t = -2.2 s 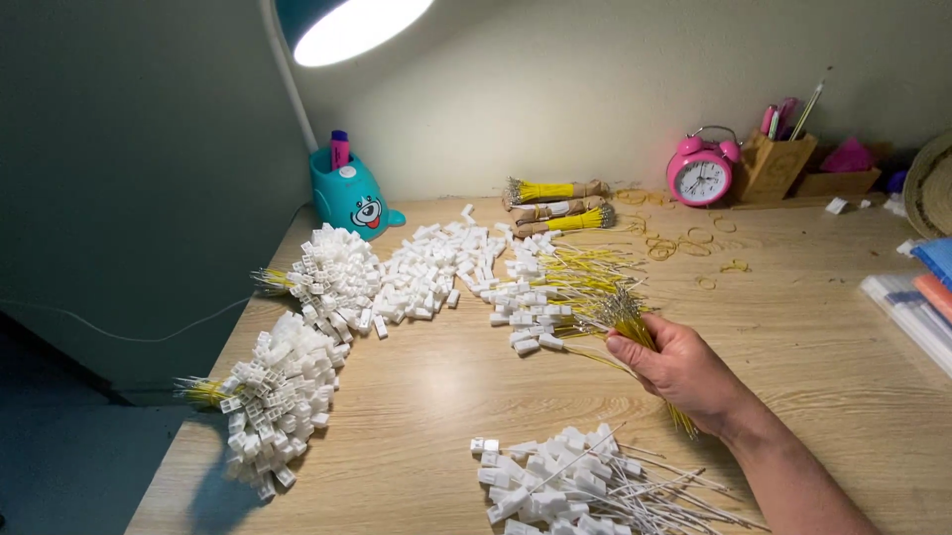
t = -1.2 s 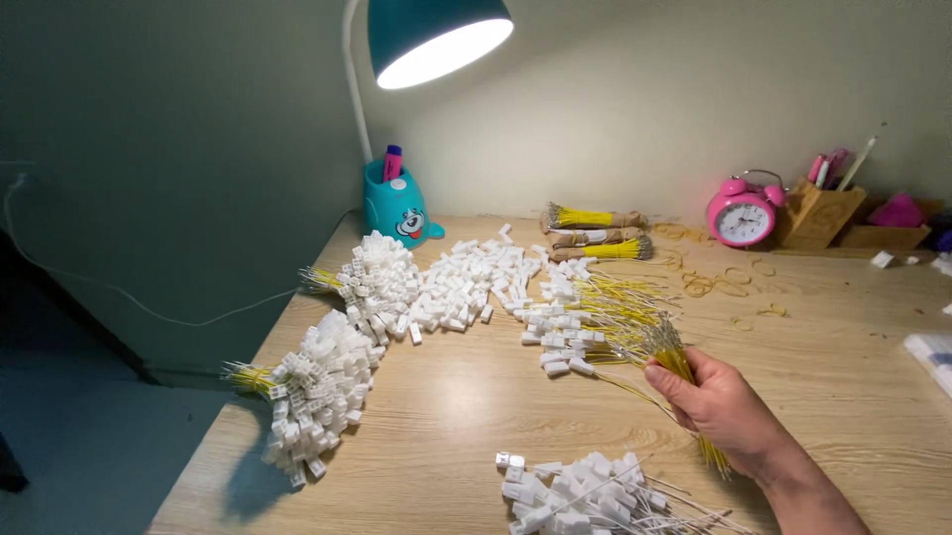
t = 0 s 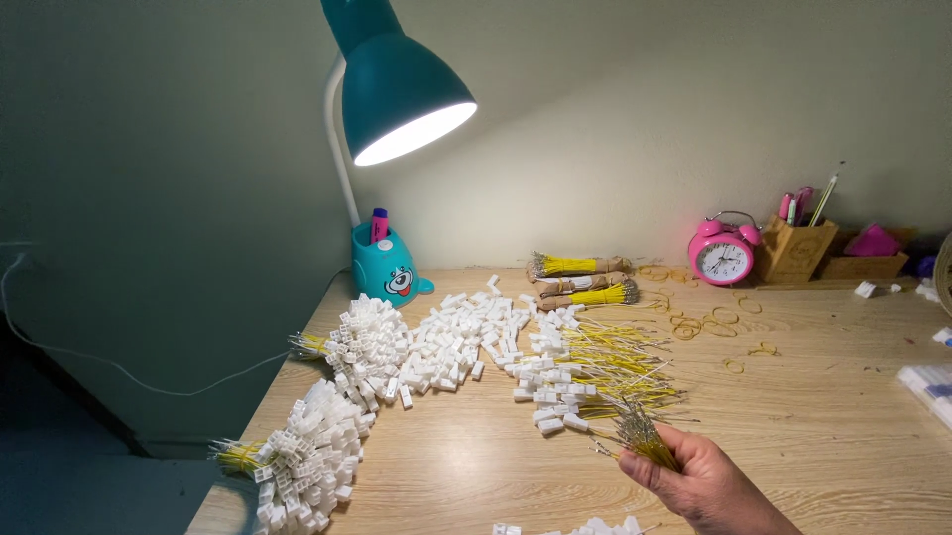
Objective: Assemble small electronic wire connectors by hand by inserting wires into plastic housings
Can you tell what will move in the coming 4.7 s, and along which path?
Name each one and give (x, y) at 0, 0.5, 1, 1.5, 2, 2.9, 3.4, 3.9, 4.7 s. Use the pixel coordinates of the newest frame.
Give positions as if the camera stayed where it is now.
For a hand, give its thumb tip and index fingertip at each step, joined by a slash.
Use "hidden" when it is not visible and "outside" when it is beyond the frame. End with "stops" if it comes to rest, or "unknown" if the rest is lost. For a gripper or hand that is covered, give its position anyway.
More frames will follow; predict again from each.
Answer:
right hand: (624, 462)/(614, 457) (634, 452)/(620, 442) (621, 458)/(610, 431) (617, 462)/(600, 440) (622, 460)/(617, 453) (633, 453)/(637, 461) (631, 453)/(630, 457) (626, 462)/(621, 455) (617, 465)/(610, 446)

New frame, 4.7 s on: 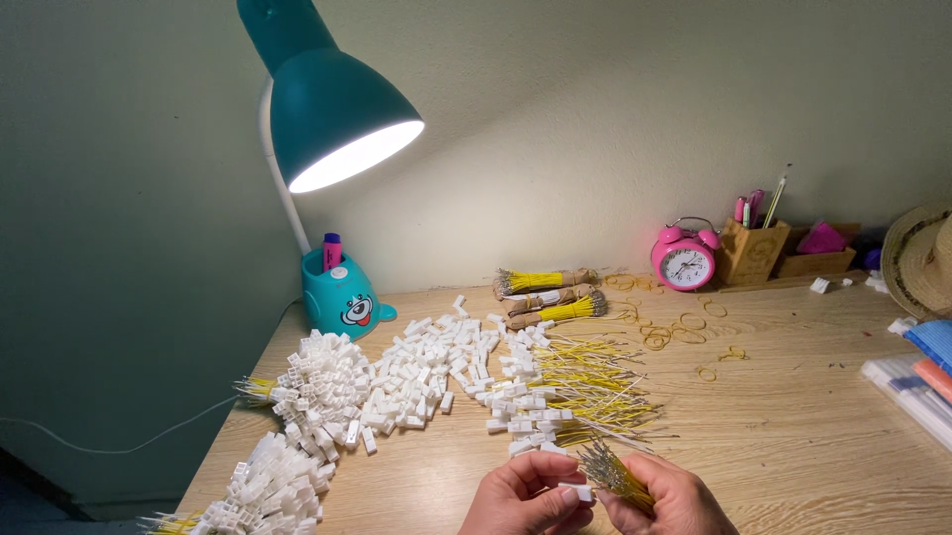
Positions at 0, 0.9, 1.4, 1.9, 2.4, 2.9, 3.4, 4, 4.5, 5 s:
bundle of yellow wires: (619, 480) (791, 448) (737, 459) (684, 470) (630, 481) (624, 483) (646, 471) (636, 475) (661, 461) (651, 470)
white connector with wire: hidden hidden hidden hidden hidden hidden hidden hidden outside (565, 485)
left hand: (575, 493)/(572, 471) (542, 440)/(542, 421) unknown
right hand: (602, 496)/(593, 474) (739, 440)/(756, 474) unknown

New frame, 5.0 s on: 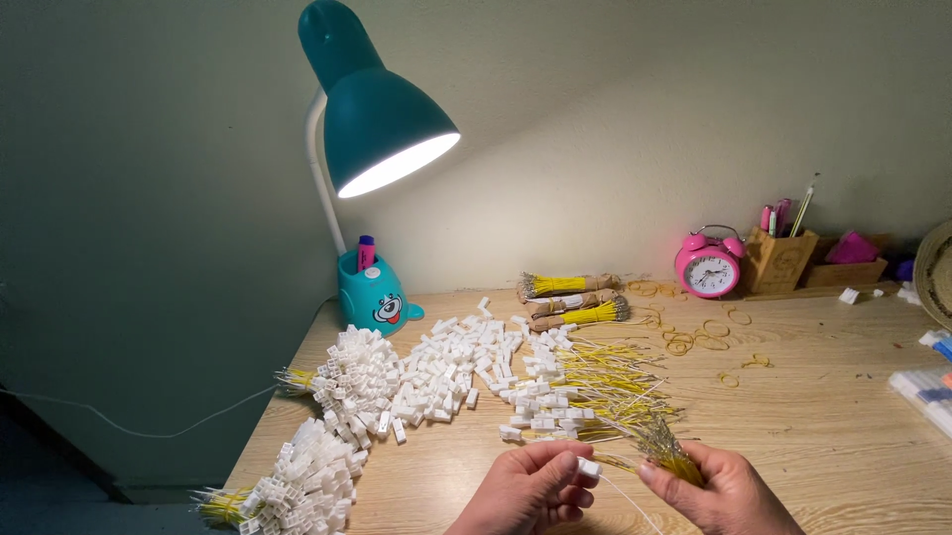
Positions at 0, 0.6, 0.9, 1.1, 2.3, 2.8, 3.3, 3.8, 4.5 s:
bundle of yellow wires: (672, 459) (659, 467) (656, 471) (651, 475) (736, 420) (647, 483) (754, 418) (640, 484) (666, 465)
white connector with wire: (588, 468) (591, 472) (598, 480) (605, 487) (577, 451) (577, 451) (577, 451) hidden hidden
left hand: (574, 455)/(589, 455) (580, 470)/(590, 459) (590, 478)/(592, 470) (598, 484)/(601, 475) (510, 420)/(504, 403) (583, 443)/(587, 435) (519, 408)/(523, 416) (605, 465)/(601, 472) (604, 486)/(599, 464)
right hand: (645, 475)/(647, 482) (637, 485)/(634, 487) (639, 490)/(642, 497) (632, 493)/(628, 492) (704, 432)/(707, 447) (630, 510)/(617, 508) (727, 432)/(721, 433) (619, 492)/(613, 472) (640, 479)/(632, 475)

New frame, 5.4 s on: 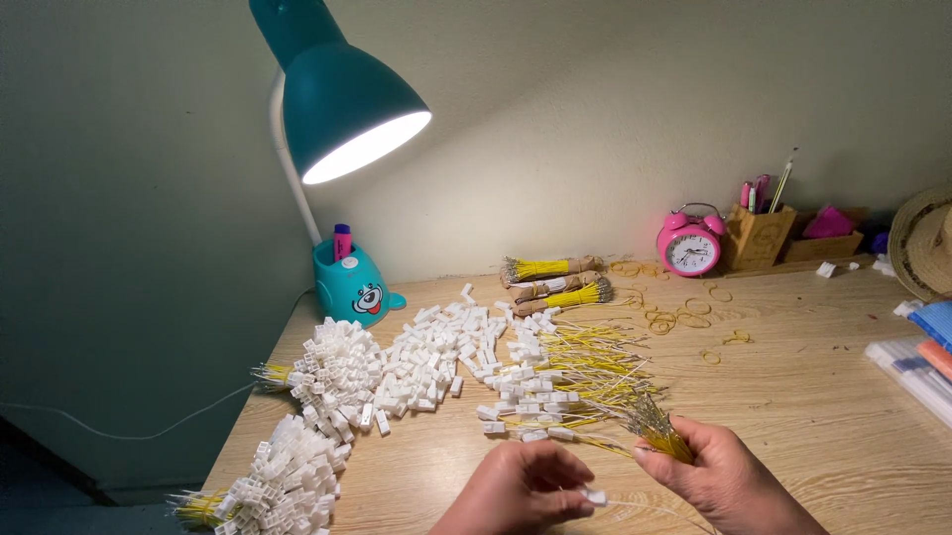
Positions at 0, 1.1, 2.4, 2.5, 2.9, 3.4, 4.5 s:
bundle of yellow wires: (663, 437) (612, 428) (618, 435) (617, 435) (621, 435) (616, 433) (613, 436)
white connector with wire: (595, 498) (563, 453) stops
left hand: (594, 505)/(587, 486) (560, 449)/(566, 443) (553, 452)/(563, 437) stops
right hand: (638, 453)/(637, 453) (589, 449)/(570, 436) (612, 458)/(631, 459) (612, 458)/(630, 458) (610, 458)/(617, 461) (603, 455)/(606, 460) (608, 461)/(620, 464)

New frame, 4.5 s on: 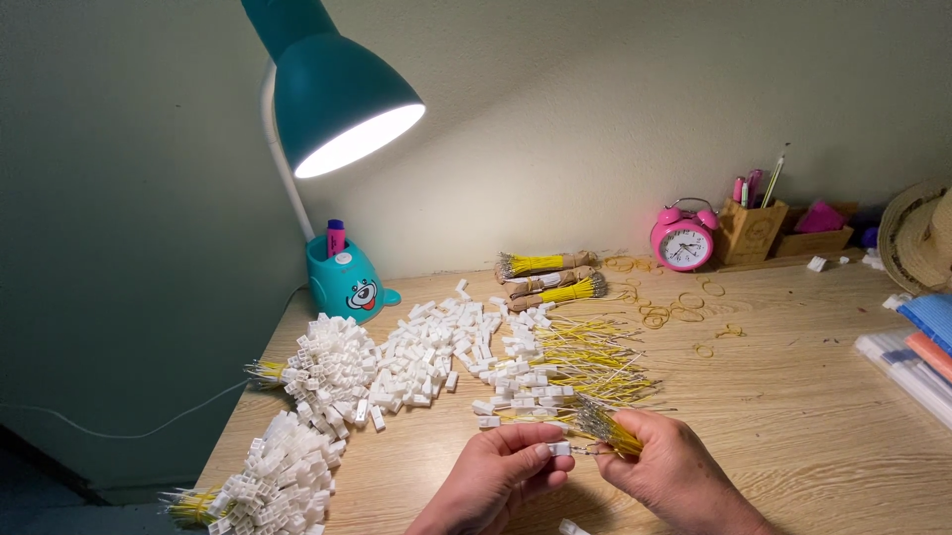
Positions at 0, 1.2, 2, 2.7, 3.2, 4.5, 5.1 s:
bundle of yellow wires: (610, 431) (601, 438) (634, 417) (616, 430) (623, 427) (635, 418) (619, 433)
white connector with wire: hidden hidden hidden hidden hidden (576, 486) (552, 453)
left hand: (551, 451)/(560, 437) (557, 452)/(562, 444) (507, 410)/(506, 378) (561, 431)/(553, 416) (561, 432)/(558, 419) (568, 498)/(575, 487) (551, 462)/(547, 446)
right hand: (605, 456)/(617, 459) (591, 461)/(589, 457) (611, 433)/(621, 445) (588, 451)/(603, 459) (593, 448)/(601, 452) (607, 434)/(611, 439) (604, 457)/(614, 465)

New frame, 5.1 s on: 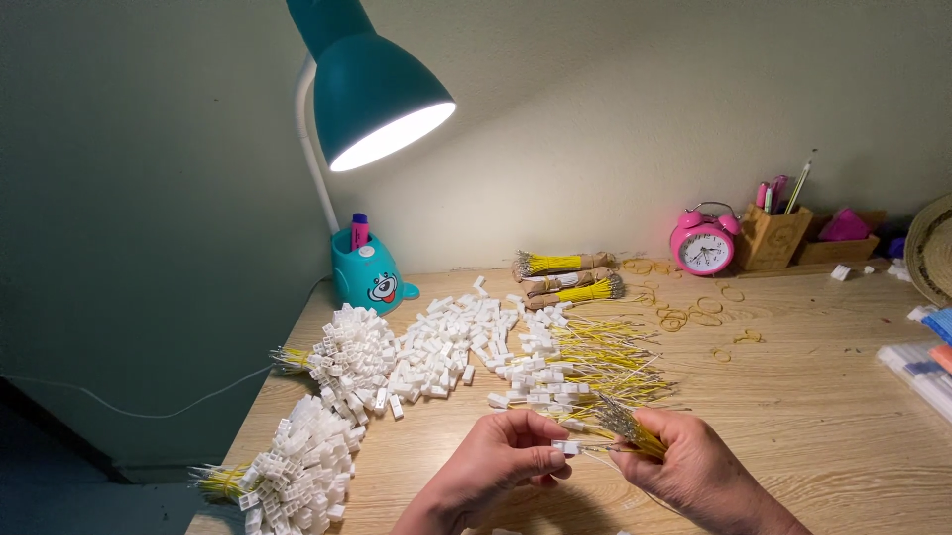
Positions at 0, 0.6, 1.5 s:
left hand: (565, 456)/(562, 440) (571, 463)/(569, 445) (579, 460)/(579, 449)
right hand: (618, 455)/(628, 462) (615, 457)/(624, 464) (601, 455)/(602, 462)

